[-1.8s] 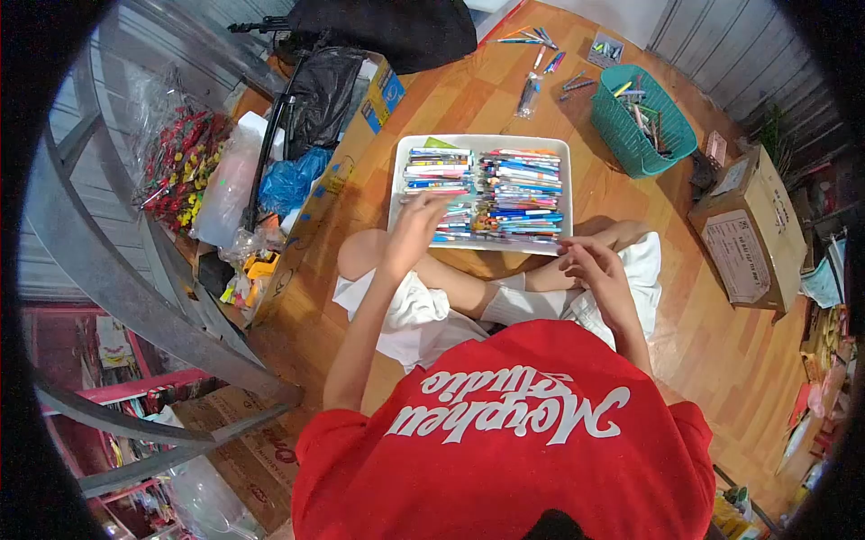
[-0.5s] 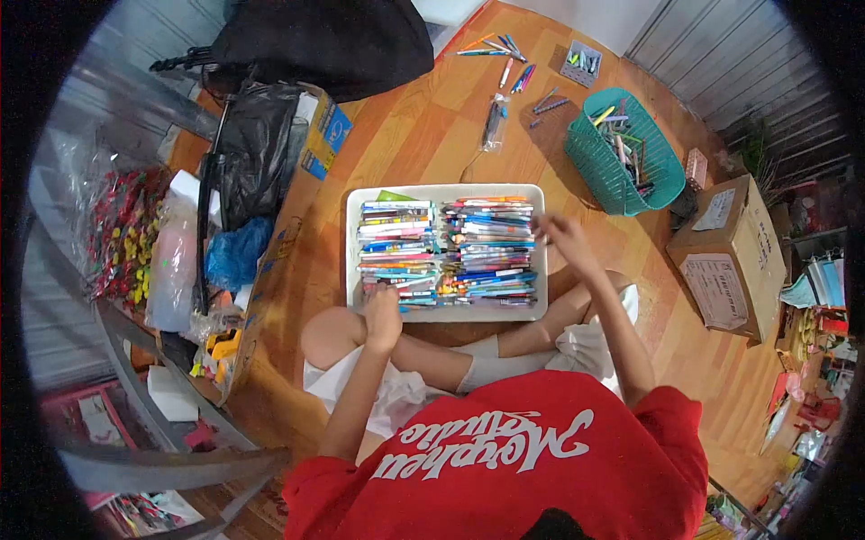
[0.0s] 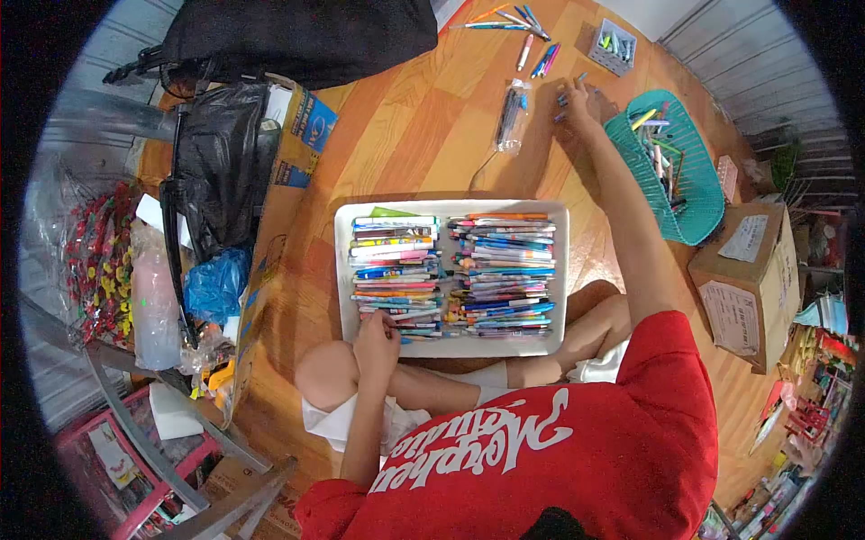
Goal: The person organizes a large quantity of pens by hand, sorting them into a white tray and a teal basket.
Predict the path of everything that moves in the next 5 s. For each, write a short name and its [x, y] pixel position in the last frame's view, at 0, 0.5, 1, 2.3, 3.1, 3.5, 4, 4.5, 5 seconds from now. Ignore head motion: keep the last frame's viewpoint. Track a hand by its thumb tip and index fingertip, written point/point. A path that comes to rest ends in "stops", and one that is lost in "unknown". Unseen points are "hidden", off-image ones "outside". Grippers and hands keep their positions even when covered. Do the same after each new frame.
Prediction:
lavender patterned pen: [568, 101] hidden hidden [523, 497] outside outside [456, 529] [496, 474] [525, 369]
blue and yellow pen: [569, 89] hidden hidden [514, 490] outside outside [424, 530] [485, 467] [374, 405]
small pen cap: [558, 117] [558, 117] hidden outside outside hidden hidden hidden hidden
left hand: [394, 329]/[386, 323] [408, 316]/[398, 311] [407, 310]/[400, 308] [507, 508]/[523, 492] outside/[475, 539] outside/[474, 529] [466, 520]/[467, 492] [488, 477]/[490, 462] [374, 417]/[367, 400]
right hand: [561, 88]/[564, 80] [554, 87]/[559, 88] [514, 140]/[527, 126] [640, 492]/[646, 471] outside/[524, 538] [519, 538]/[522, 534] [498, 528]/[502, 511] [533, 471]/[522, 465] [564, 377]/[567, 363]

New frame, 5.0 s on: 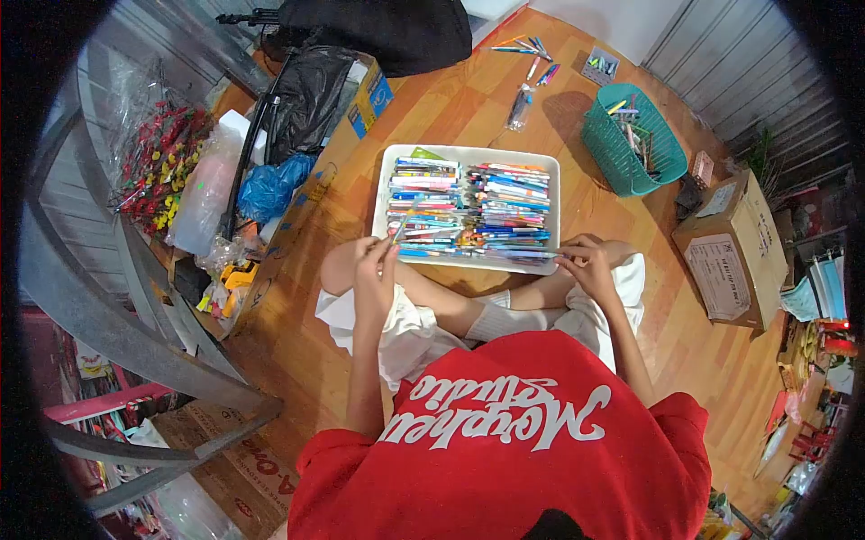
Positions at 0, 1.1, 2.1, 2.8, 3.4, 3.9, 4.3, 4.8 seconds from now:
lavender patterned pen: [524, 254] [460, 251] [426, 237] hidden hidden hidden hidden hidden
left hand: [396, 250]/[393, 237] [376, 219]/[375, 211] [393, 246]/[394, 240] [374, 218]/[372, 212] [395, 235]/[395, 226] [401, 230]/[397, 223] [421, 236]/[415, 195] [437, 218]/[430, 184]
right hand: [559, 262]/[560, 251] [490, 256]/[492, 246] [460, 233]/[460, 231] [453, 232]/[454, 230] [451, 224]/[455, 222] [463, 217]/[461, 203] [453, 232]/[441, 206] [555, 207]/[561, 187]

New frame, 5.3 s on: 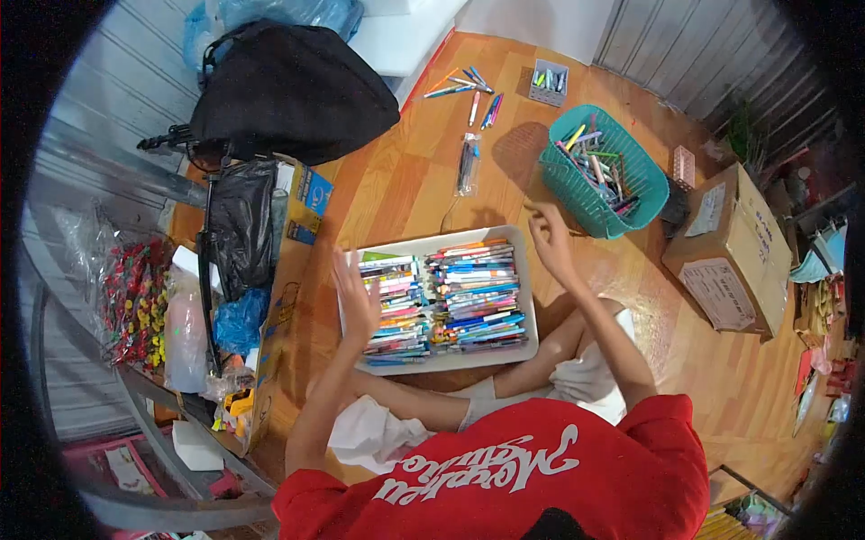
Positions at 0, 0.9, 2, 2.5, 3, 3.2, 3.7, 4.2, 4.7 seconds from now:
bunch of assorted pens: [473, 90] [478, 88] [476, 81] [481, 107] [471, 104] [524, 168] [523, 341] [480, 329] [484, 325]
clear packet of pen refills: [468, 165] [468, 165] [468, 165] [468, 165] [453, 177] stops
left hand: [378, 278]/[350, 249] [387, 216]/[360, 197] [384, 215]/[362, 198] [383, 214]/[364, 204] [382, 214]/[366, 209] [380, 215]/[362, 204] [456, 369]/[461, 355] [393, 345]/[394, 333] [410, 343]/[411, 332]
right hand: [530, 221]/[530, 206] [470, 82]/[474, 77] [469, 91]/[479, 83] [467, 106]/[480, 108] [454, 105]/[464, 109] [503, 161]/[511, 159] [520, 364]/[529, 347] [490, 341]/[487, 326] [494, 337]/[496, 321]

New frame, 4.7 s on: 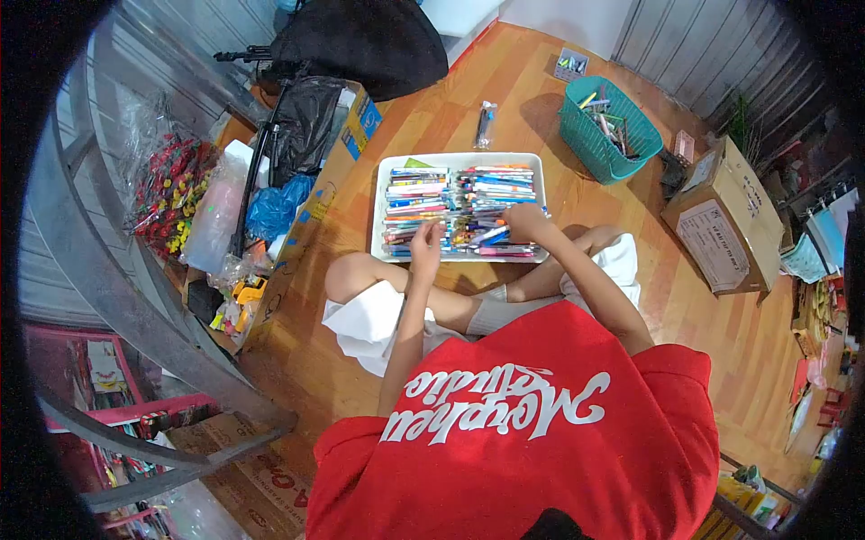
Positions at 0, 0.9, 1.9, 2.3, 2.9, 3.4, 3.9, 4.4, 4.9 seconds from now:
bunch of assorted pens: [503, 228] [532, 209] [494, 212] [495, 193] [473, 190] [510, 154] [506, 158] [487, 165] [545, 162]
left hand: [437, 227]/[439, 220] [494, 253]/[493, 232] [488, 250]/[487, 233] [493, 236]/[485, 214] [496, 235]/[495, 214] [501, 218]/[504, 206] [506, 202]/[506, 185] [518, 214]/[502, 187] [509, 216]/[495, 187]
right hand: [511, 238]/[514, 224] [540, 219]/[542, 211] [504, 213]/[506, 211] [503, 201]/[511, 192] [487, 193]/[488, 188] [517, 162]/[520, 160] [518, 169]/[515, 164] [491, 174]/[481, 163] [544, 171]/[545, 172]

